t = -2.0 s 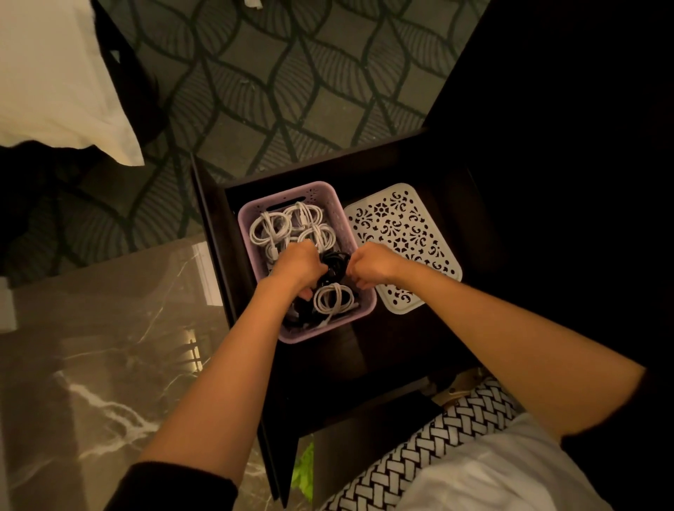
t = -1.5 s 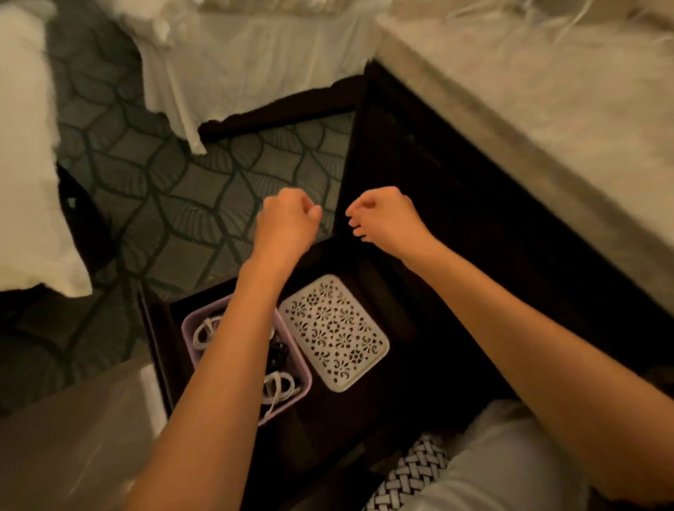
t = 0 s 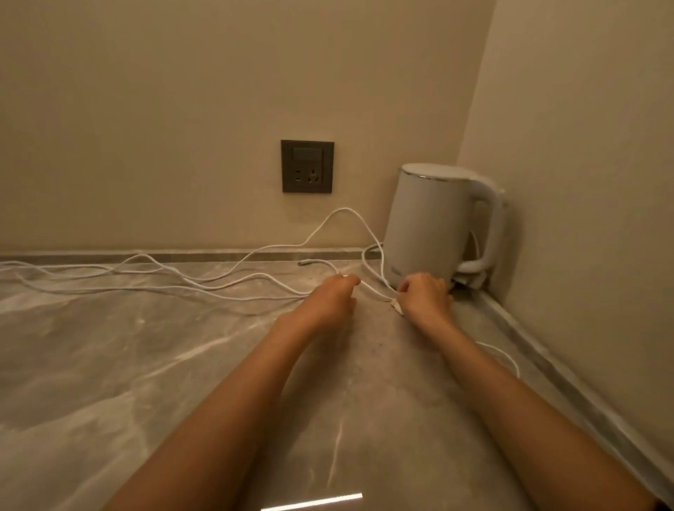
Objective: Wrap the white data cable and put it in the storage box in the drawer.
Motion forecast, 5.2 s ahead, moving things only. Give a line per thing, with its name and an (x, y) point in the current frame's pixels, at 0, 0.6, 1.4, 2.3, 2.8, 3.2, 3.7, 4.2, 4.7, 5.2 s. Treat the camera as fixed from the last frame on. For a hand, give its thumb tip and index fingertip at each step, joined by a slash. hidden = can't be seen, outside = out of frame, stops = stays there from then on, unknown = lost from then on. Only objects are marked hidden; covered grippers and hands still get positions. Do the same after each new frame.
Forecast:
white data cable: (342, 274) (328, 249) (303, 252) (292, 211) (315, 248) (326, 255) (305, 251) (312, 240) (329, 237) (314, 250)
left hand: (350, 297)/(355, 278) (315, 257)/(317, 255) (289, 248)/(295, 249) (266, 211)/(274, 226) (309, 261)/(315, 273) (332, 274)/(323, 293) (303, 235)/(291, 244) (299, 238)/(301, 260) (319, 266)/(312, 282) (302, 227)/(293, 228)
right hand: (405, 291)/(401, 288) (348, 255)/(343, 264) (300, 238)/(305, 253) (305, 206)/(320, 245) (322, 184)/(337, 234) (347, 191)/(333, 231) (318, 200)/(301, 266) (348, 177)/(332, 225) (359, 182)/(322, 224) (320, 200)/(317, 271)

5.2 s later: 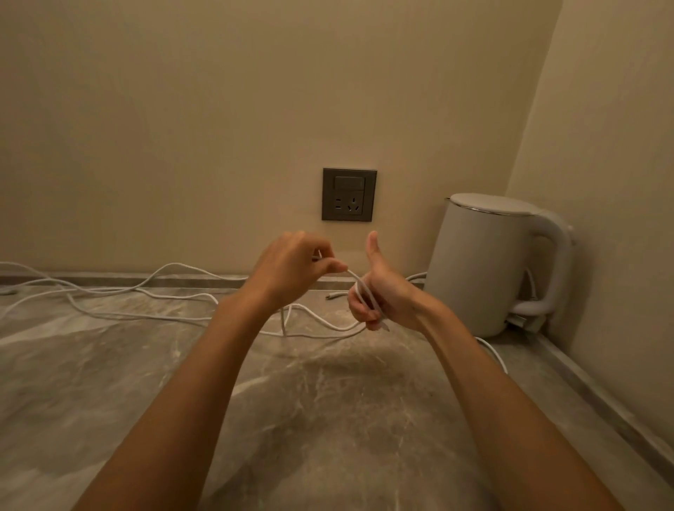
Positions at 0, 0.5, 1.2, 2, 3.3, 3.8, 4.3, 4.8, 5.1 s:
white data cable: (360, 287) (374, 264) (372, 280) (371, 275) (363, 276) (368, 270) (355, 300) (355, 281) (370, 266)
left hand: (348, 262)/(337, 262) (347, 275)/(354, 280) (364, 289)/(353, 306) (339, 287)/(348, 301) (336, 257)/(342, 274) (354, 314)/(343, 333) (339, 275)/(331, 279) (335, 257)/(337, 273) (354, 295)/(353, 314)
right hand: (367, 233)/(363, 310) (414, 209)/(382, 251) (387, 226)/(357, 293) (406, 221)/(380, 269) (391, 225)/(355, 272) (414, 222)/(340, 245) (365, 239)/(325, 318) (379, 224)/(361, 289) (412, 219)/(369, 247)

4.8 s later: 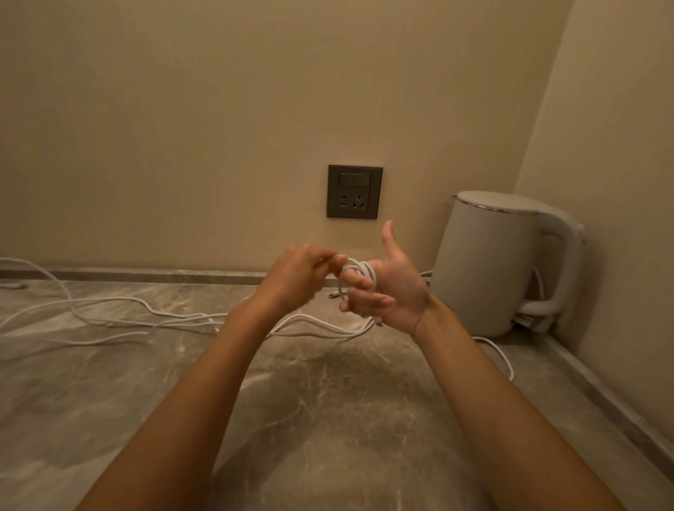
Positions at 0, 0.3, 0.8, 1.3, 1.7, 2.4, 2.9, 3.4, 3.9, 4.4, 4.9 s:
white data cable: (359, 278) (375, 263) (367, 280) (360, 283) (366, 273) (364, 283) (369, 283) (384, 268) (371, 291) (363, 292) (370, 279)
left hand: (339, 254)/(341, 270) (358, 293)/(357, 312) (356, 296)/(347, 309) (336, 261)/(343, 273) (342, 289)/(352, 308) (358, 298)/(349, 309) (344, 252)/(341, 260) (364, 316)/(360, 327) (361, 280)/(353, 292) (353, 260)/(352, 280) (358, 237)/(364, 277)
right hand: (384, 221)/(366, 287) (418, 216)/(374, 245) (386, 230)/(344, 283) (379, 225)/(364, 294) (408, 222)/(373, 256) (371, 230)/(344, 297) (398, 223)/(383, 292) (431, 224)/(378, 243) (380, 237)/(352, 307) (380, 232)/(374, 305) (384, 224)/(386, 283)

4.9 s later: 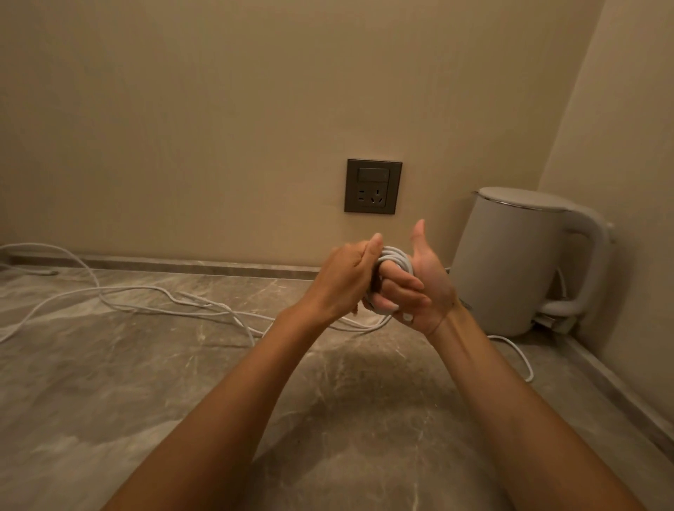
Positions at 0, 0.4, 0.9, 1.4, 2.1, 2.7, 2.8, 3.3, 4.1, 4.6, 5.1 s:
white data cable: (390, 274) (375, 281) (368, 274) (375, 291) (345, 246) (363, 261) (364, 257) (384, 244) (364, 273) (349, 298) (376, 255)
left hand: (378, 231)/(383, 271) (364, 236)/(362, 270) (351, 223)/(356, 277) (377, 250)/(370, 266) (331, 216)/(330, 228) (333, 205)/(337, 224) (340, 207)/(343, 228) (371, 231)/(373, 251) (342, 285)/(337, 303) (349, 245)/(343, 270) (373, 262)/(368, 291)
right hand: (404, 219)/(406, 278) (389, 220)/(403, 281) (397, 221)/(381, 282) (405, 231)/(381, 274) (367, 232)/(338, 239) (368, 244)/(365, 263) (377, 239)/(368, 259) (404, 225)/(388, 242) (369, 242)/(371, 258) (344, 274)/(344, 290) (390, 238)/(385, 242)

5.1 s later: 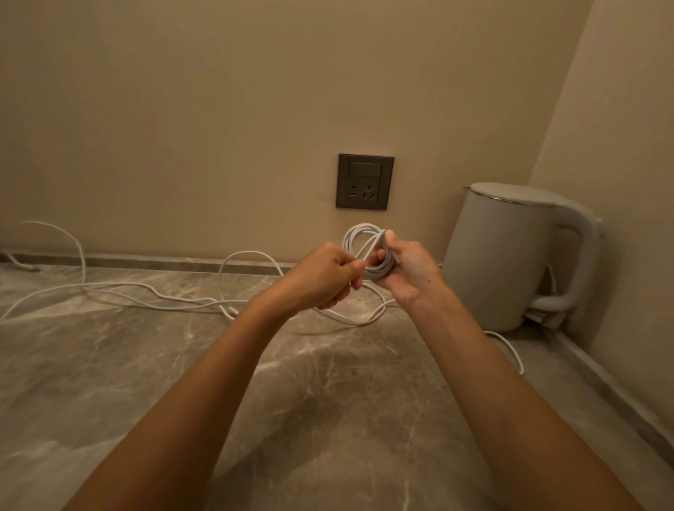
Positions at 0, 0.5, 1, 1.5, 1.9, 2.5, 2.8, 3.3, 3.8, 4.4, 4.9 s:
white data cable: (368, 251) (368, 241) (360, 278) (345, 291) (367, 252) (369, 247) (355, 295) (347, 287) (355, 282) (358, 281) (346, 276)
left hand: (365, 258)/(359, 288) (355, 257)/(350, 286) (340, 285)/(340, 295) (333, 236)/(329, 258) (359, 251)/(356, 276) (350, 281)/(344, 299) (315, 265)/(304, 280) (342, 245)/(340, 259) (354, 290)/(361, 281) (354, 270)/(348, 270) (342, 263)/(335, 257)
right hand: (381, 234)/(377, 237) (383, 224)/(379, 226) (363, 249)/(361, 258) (342, 266)/(339, 278) (380, 235)/(374, 237) (383, 222)/(375, 225) (355, 264)/(367, 277) (345, 268)/(339, 254) (351, 260)/(345, 259) (352, 263)/(344, 258) (342, 257)/(331, 257)

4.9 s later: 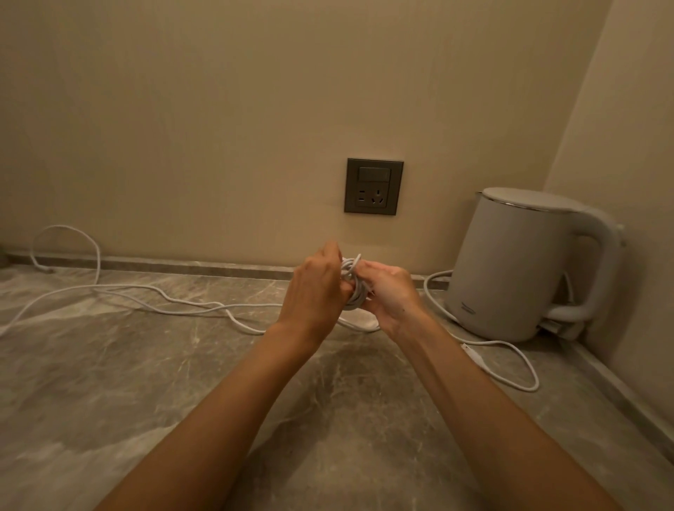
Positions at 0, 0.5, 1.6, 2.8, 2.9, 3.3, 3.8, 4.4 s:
white data cable: (353, 282) (362, 285) (352, 278) (350, 277) (350, 275) (353, 267) (351, 269) (247, 298)
left hand: (349, 269)/(342, 263) (355, 283)/(355, 268) (337, 257)/(340, 267) (327, 256)/(336, 279) (326, 254)/(336, 281) (333, 264)/(349, 286) (329, 268)/(344, 290) (230, 289)/(237, 287)
right hand: (349, 263)/(338, 262) (357, 265)/(346, 262) (347, 262)/(340, 257) (355, 264)/(339, 261) (360, 259)/(343, 256) (369, 250)/(354, 246) (365, 258)/(357, 256) (262, 282)/(245, 272)

